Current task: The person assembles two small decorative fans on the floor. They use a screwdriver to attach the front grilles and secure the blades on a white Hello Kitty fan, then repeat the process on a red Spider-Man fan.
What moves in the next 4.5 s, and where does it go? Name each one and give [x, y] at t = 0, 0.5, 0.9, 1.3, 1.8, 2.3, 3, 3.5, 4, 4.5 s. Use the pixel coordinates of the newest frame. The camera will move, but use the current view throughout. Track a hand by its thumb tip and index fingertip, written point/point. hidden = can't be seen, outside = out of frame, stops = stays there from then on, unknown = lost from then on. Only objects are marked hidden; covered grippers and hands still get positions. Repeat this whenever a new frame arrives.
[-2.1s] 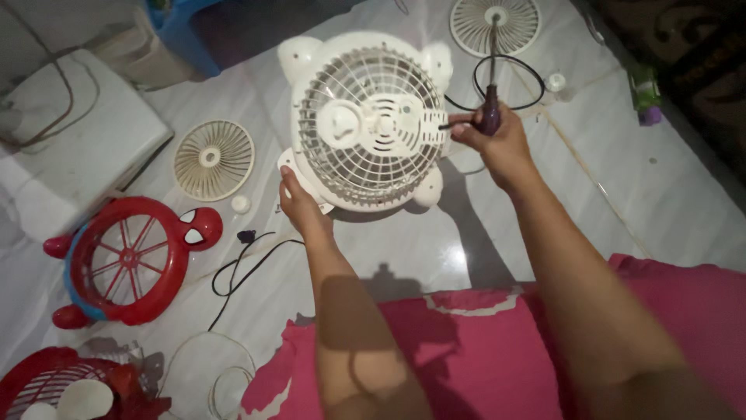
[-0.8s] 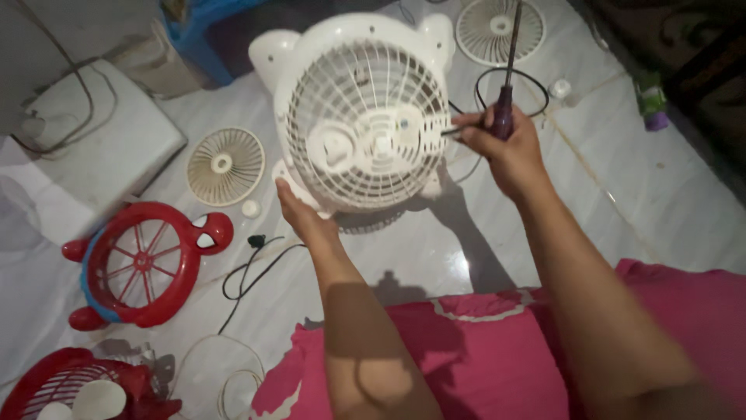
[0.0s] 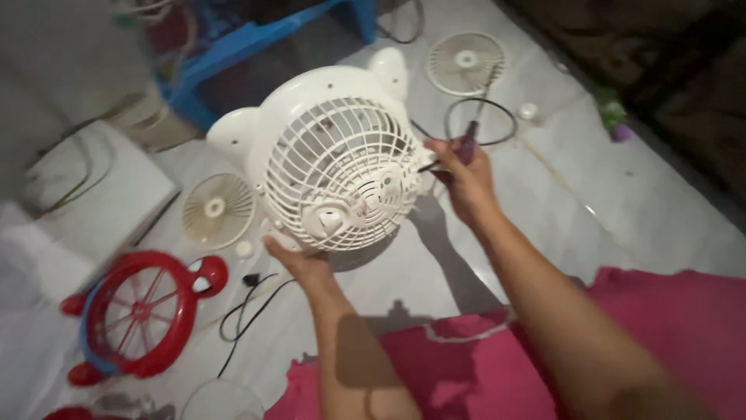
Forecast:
white Hello Kitty fan: [331, 161] [376, 198] [378, 245] [370, 241] [361, 246] [357, 265] [366, 271] [385, 280] stops
purple-handled screwdriver: [471, 128] [471, 146] [442, 158] [532, 127] [503, 105] [327, 178] [362, 170] [402, 233] [391, 238] [384, 243]
left hand: [268, 244]/[284, 216] [332, 248]/[312, 210] [367, 224]/[343, 203] [337, 207]/[321, 197] [324, 223]/[311, 202] [331, 238]/[322, 202] [333, 243]/[333, 208] [349, 247]/[355, 213] [347, 258]/[356, 220] [351, 254]/[358, 218]
right hand: [439, 148]/[449, 151] [441, 169]/[448, 164] [433, 171]/[440, 170] [526, 149]/[533, 147] [490, 126]/[498, 126] [335, 212]/[344, 202] [365, 176]/[384, 198] [416, 248]/[409, 230] [411, 259]/[396, 236] [403, 261]/[385, 241]

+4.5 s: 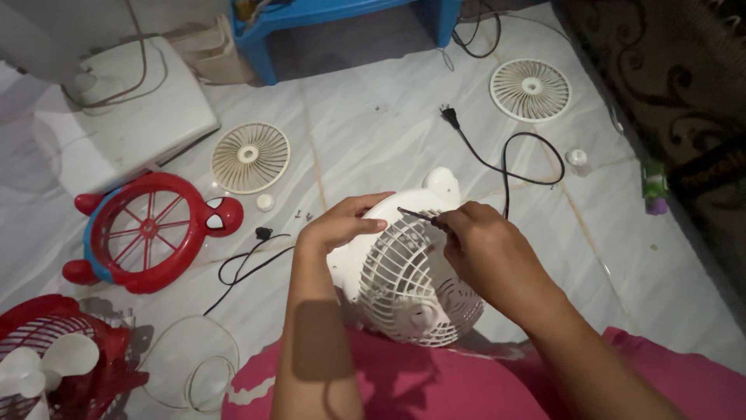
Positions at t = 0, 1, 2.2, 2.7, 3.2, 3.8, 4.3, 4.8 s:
white Hello Kitty fan: [407, 264] [401, 224] stops
purple-handled screwdriver: [437, 222] [448, 197] [452, 188] [450, 186] [447, 185] [445, 187] [444, 185] [440, 183]
left hand: [384, 228]/[397, 197] [390, 198]/[377, 155] [393, 196]/[378, 152] [391, 195]/[377, 151] [388, 195]/[374, 153] stops
right hand: [451, 243]/[438, 219] [475, 198]/[491, 165] [490, 180]/[493, 165] [488, 184]/[493, 164] [478, 197]/[498, 166] [473, 208]/[488, 174] [479, 180]/[485, 179] [469, 196]/[488, 193]

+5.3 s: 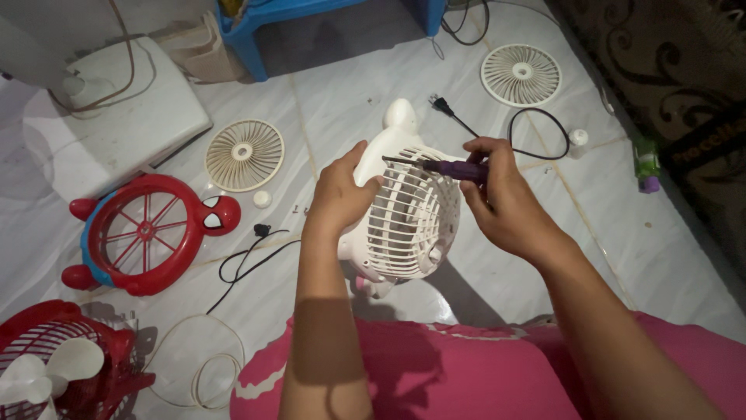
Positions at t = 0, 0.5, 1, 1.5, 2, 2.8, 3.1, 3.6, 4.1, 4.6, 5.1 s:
white Hello Kitty fan: [399, 207] [402, 207] [400, 206] [404, 207] [401, 205] [399, 202] [407, 197] [414, 157] [419, 142] [423, 140] [434, 184]
purple-handled screwdriver: [437, 166] [442, 173] [439, 166] [443, 170] [440, 166] [487, 153] [502, 160] [535, 120] [607, 146] [587, 123] [491, 156]
left hand: [379, 180]/[362, 140] [385, 183]/[369, 140] [382, 183]/[363, 143] [386, 181]/[369, 141] [383, 181]/[365, 140] [373, 180]/[353, 145] [330, 182]/[339, 182] [347, 188]/[350, 175] [382, 175]/[354, 153] [392, 175]/[360, 160] [405, 189]/[387, 192]
right hand: [460, 183]/[469, 147] [477, 160]/[478, 149] [465, 175]/[491, 133] [462, 176]/[487, 135] [464, 177]/[485, 132] [508, 163]/[501, 160] [489, 186]/[499, 190] [504, 134]/[508, 139] [586, 150]/[594, 147] [573, 131]/[581, 128] [479, 164]/[480, 159]

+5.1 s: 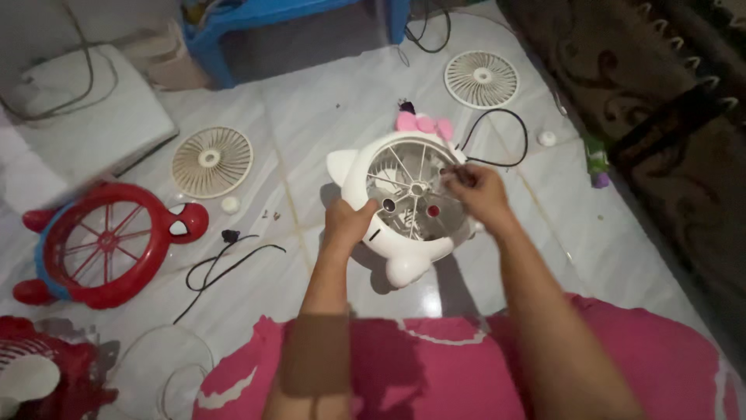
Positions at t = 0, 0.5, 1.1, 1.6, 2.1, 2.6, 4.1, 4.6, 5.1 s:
white Hello Kitty fan: [404, 197] [416, 212] [404, 210] stops
purple-handled screwdriver: [457, 170] [427, 188] [444, 184] [537, 174] [519, 177] [439, 167] [419, 186] [423, 188] [427, 186]
left hand: [376, 203]/[359, 206] [378, 215]/[344, 211] [406, 202]/[404, 185] [402, 208]/[405, 194] [405, 211]/[405, 190] [404, 208]/[401, 191] [407, 201]/[402, 194] stops
right hand: [446, 178]/[447, 174] [415, 204]/[433, 202] [450, 177]/[441, 176] [522, 180]/[527, 185] [511, 184]/[519, 191] [429, 182]/[433, 189] [418, 201]/[423, 204] [417, 202]/[427, 199] [411, 197]/[424, 200]

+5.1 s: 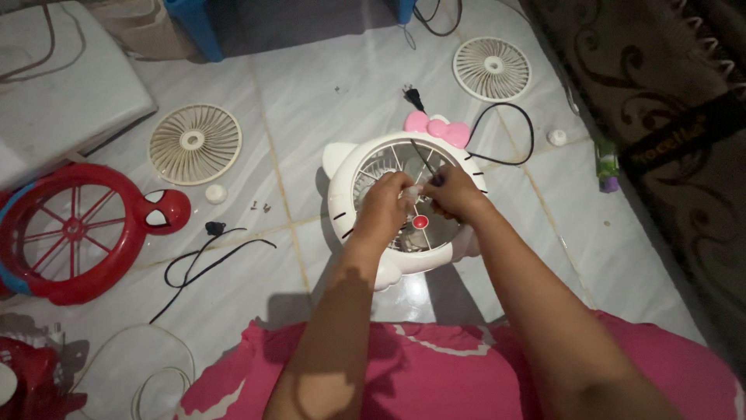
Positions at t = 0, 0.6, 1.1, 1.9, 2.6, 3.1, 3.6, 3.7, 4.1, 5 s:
purple-handled screwdriver: [434, 175] [436, 173] [479, 183] [486, 179] [476, 188] [473, 204] [456, 201] [456, 201] [457, 198] [437, 189]
left hand: [415, 194]/[410, 185] [412, 199]/[410, 185] [413, 200]/[423, 181] [418, 207]/[416, 190] [414, 209]/[421, 198] [421, 199]/[418, 195] [425, 196]/[425, 189] [423, 199]/[425, 189] [415, 196]/[413, 190] [418, 200]/[413, 194]
right hand: [416, 187]/[429, 190] [418, 188]/[428, 193] [476, 202]/[475, 175] [497, 162]/[515, 154] [481, 161]/[502, 154] [454, 187]/[463, 173] [428, 191]/[441, 184] [427, 190]/[440, 183] [431, 194]/[443, 179] [423, 197]/[433, 183]

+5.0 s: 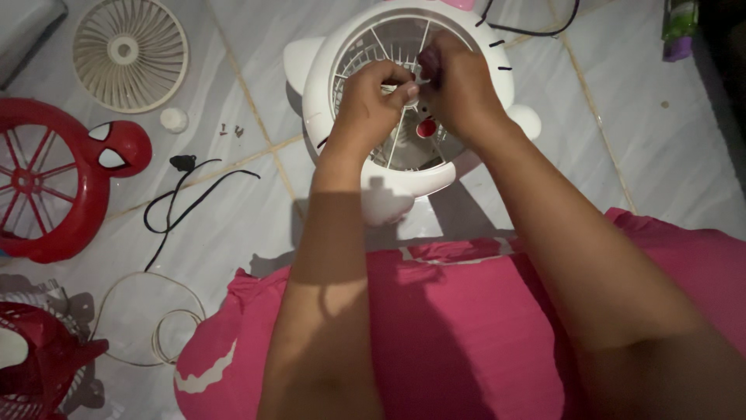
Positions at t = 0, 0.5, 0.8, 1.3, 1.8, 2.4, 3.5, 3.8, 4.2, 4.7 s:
purple-handled screwdriver: [438, 72] [454, 76] [501, 63] [485, 40] [479, 46] [458, 36] [452, 31] [450, 22] [452, 20] [431, 17]
left hand: [414, 90]/[407, 82] [414, 89]/[408, 79] [415, 88]/[409, 79] [412, 89]/[410, 77] [416, 90]/[413, 78] [412, 89]/[417, 73] [421, 86]/[425, 66] [418, 79]/[419, 72] [429, 85]/[420, 69] [420, 76]/[420, 68]
right hand: [421, 86]/[433, 64] [425, 91]/[436, 59] outside/[494, 16] outside outside [456, 25]/outside [436, 33]/outside [419, 29]/outside [418, 31]/[457, 8] [429, 34]/outside

